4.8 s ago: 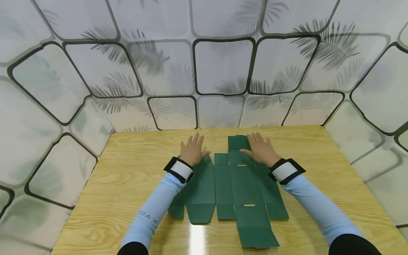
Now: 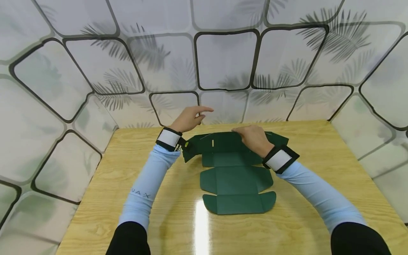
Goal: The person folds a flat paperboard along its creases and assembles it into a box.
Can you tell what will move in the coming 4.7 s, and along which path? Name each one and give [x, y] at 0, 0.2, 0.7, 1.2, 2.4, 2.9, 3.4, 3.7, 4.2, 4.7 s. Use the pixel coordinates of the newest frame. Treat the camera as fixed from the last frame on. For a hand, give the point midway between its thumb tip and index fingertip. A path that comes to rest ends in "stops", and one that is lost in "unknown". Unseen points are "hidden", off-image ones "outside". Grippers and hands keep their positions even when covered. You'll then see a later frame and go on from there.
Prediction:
dark green paperboard box blank: [235, 167] [234, 168] [235, 167] [234, 168] [236, 170] [236, 171] [237, 172] [237, 172] [237, 173] [237, 177]
right hand: [235, 131] [234, 131] [235, 132] [235, 131] [235, 132] [236, 134] [238, 136] [238, 135] [237, 137] [236, 140]

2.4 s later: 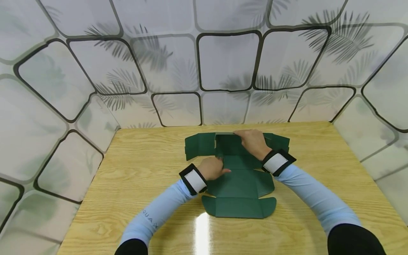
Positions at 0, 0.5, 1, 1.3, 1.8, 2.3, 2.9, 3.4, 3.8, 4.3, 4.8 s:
right hand: [237, 133] [237, 135] [239, 136] [240, 136] [239, 137] [238, 141] [237, 138] [237, 137] [237, 137] [236, 142] [237, 144]

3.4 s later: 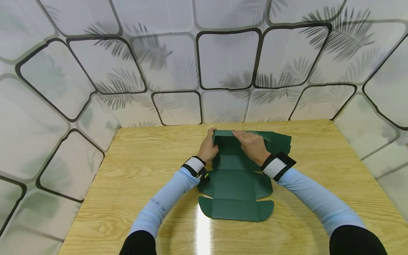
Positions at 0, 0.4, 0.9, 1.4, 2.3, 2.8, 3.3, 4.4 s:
dark green paperboard box blank: [235, 170] [237, 171] [237, 168] [237, 173] [238, 171] [238, 171] [239, 171] [240, 176]
left hand: [217, 136] [218, 140] [219, 145] [216, 151] [218, 156] [219, 156] [220, 158] [217, 154]
right hand: [238, 135] [237, 136] [236, 141] [237, 142] [238, 141] [238, 143] [238, 145] [264, 130]

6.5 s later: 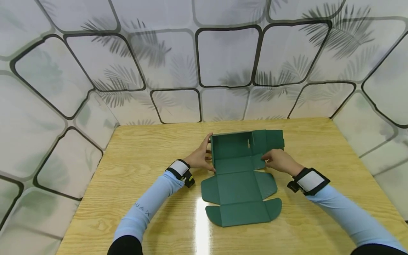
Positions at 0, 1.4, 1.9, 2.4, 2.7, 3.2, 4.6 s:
right hand: [262, 160] [277, 117] [262, 135] unknown

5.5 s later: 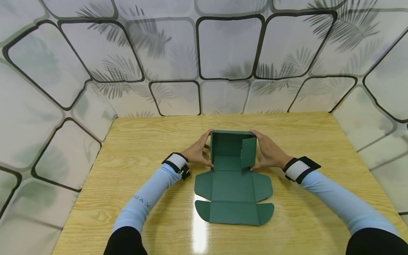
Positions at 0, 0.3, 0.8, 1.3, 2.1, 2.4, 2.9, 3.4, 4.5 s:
dark green paperboard box blank: [233, 171] [232, 172] [229, 170] [227, 166] [229, 168] [229, 167] [230, 165] [230, 164] [231, 152]
left hand: [214, 147] [213, 146] [210, 144] [210, 142] [212, 156] [212, 158] [210, 158] [210, 160] [214, 156]
right hand: [250, 152] [249, 150] [248, 147] [247, 145] [248, 145] [248, 145] [251, 142] [249, 141] unknown

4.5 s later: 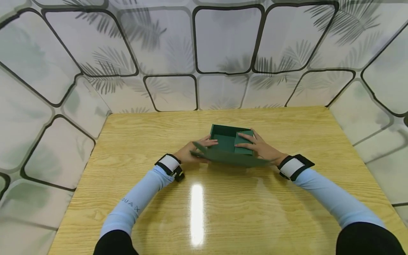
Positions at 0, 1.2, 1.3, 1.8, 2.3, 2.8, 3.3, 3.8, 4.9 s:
left hand: [212, 153] [211, 160] [210, 160] [213, 155] [212, 157] [214, 158] [214, 162] stops

